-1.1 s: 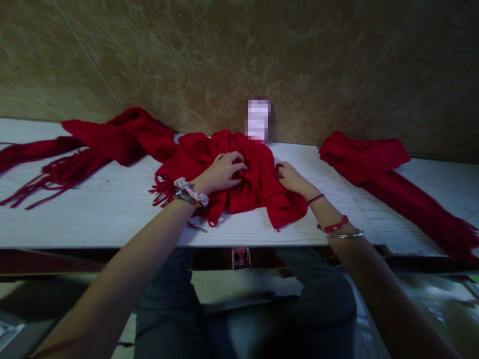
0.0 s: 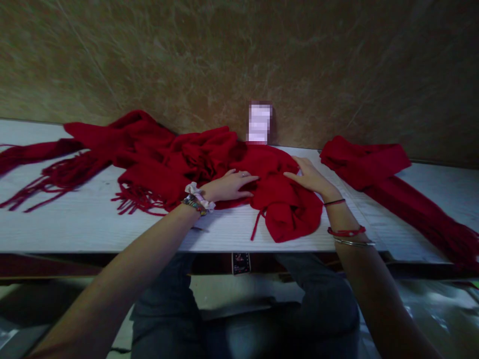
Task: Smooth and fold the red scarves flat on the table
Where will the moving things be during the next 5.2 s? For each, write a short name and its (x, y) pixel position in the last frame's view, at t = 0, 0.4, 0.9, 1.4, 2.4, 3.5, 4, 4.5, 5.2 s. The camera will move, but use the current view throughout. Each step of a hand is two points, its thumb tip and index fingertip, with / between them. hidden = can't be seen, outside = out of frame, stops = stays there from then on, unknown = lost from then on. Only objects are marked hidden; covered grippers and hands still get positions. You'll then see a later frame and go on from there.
red fringed scarf: (225, 172) (197, 171) (193, 172) (197, 173) (205, 173) (199, 173) (203, 175) stops
left hand: (251, 194)/(259, 179) (181, 140)/(184, 128) (234, 172)/(241, 158) unknown
right hand: (284, 174)/(284, 161) (289, 163)/(290, 152) (267, 185)/(268, 170) (275, 174)/(274, 173) (300, 151)/(304, 155) (307, 157)/(306, 159) (287, 171)/(287, 176) (285, 171)/(287, 162) (296, 161)/(293, 154)

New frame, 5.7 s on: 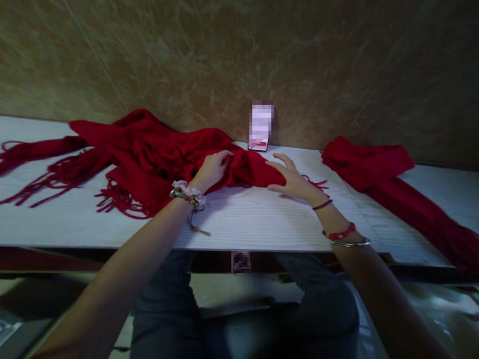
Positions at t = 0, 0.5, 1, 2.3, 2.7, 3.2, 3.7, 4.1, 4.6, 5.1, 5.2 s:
red fringed scarf: (198, 168) (199, 167) (199, 168) (205, 170) (212, 180) (213, 188) stops
left hand: (229, 160)/(235, 156) (227, 158)/(238, 148) (247, 184)/(254, 163) (240, 161)/(248, 153) (247, 176)/(251, 164) (229, 177)/(223, 179) (239, 183)/(241, 171) (239, 180)/(239, 171) (242, 175)/(244, 160) (254, 178)/(266, 164) (255, 176)/(266, 163)
right hand: (266, 187)/(263, 164) (282, 171)/(275, 171) (275, 175)/(272, 177) (317, 143)/(313, 145) (291, 168)/(286, 166) (275, 184)/(274, 184) (278, 173)/(274, 173) (285, 174)/(283, 173) (281, 166)/(281, 164) (274, 173)/(271, 168) (274, 175)/(270, 169)

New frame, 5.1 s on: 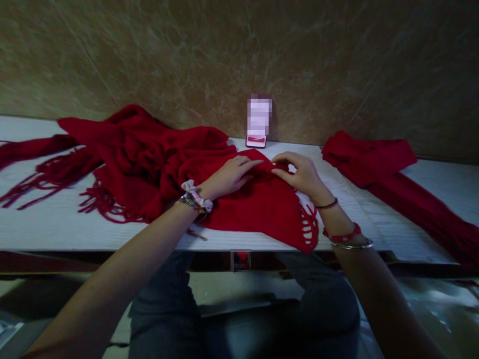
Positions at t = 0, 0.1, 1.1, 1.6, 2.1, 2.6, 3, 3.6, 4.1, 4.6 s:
red fringed scarf: (211, 187) (211, 187) (211, 185) (223, 177) (222, 186) (212, 184) stops
left hand: (252, 175)/(264, 162) (253, 174)/(265, 160) (265, 169)/(262, 171) (246, 127)/(242, 129) (230, 153)/(228, 142) (214, 155)/(219, 148) (242, 194)/(251, 182) (272, 176)/(273, 167) stops
right hand: (273, 170)/(269, 165) (273, 172)/(268, 166) (278, 171)/(278, 169) (318, 127)/(316, 131) (276, 169)/(276, 157) (271, 176)/(270, 165) (290, 206)/(280, 191) (299, 179)/(297, 177) (299, 183)/(299, 182) (306, 185)/(308, 186)

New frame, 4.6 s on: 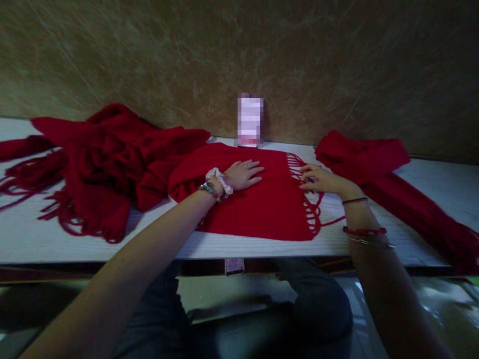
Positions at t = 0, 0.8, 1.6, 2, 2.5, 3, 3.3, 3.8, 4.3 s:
right hand: (299, 187)/(301, 187) (301, 181)/(302, 185) (313, 174)/(306, 172) (314, 177)/(309, 181) (317, 174)/(314, 180) (315, 171)/(311, 175) (296, 169)/(289, 167) (300, 165)/(294, 160) (306, 162)/(299, 160)

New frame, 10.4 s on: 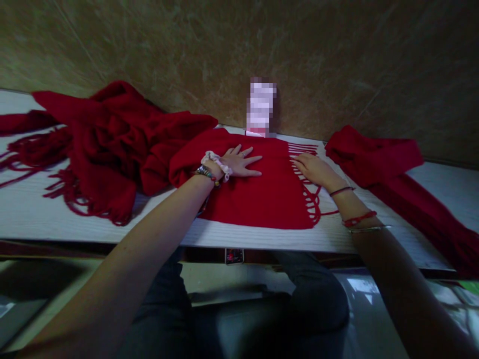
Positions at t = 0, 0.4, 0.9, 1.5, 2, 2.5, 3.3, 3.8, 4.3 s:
right hand: (295, 163)/(290, 162) (293, 163)/(288, 163) (290, 166)/(284, 156) (300, 175)/(295, 178) (305, 177)/(302, 179) (314, 176)/(311, 176) (306, 175)/(300, 173) (317, 172)/(310, 170) (305, 177)/(306, 179)

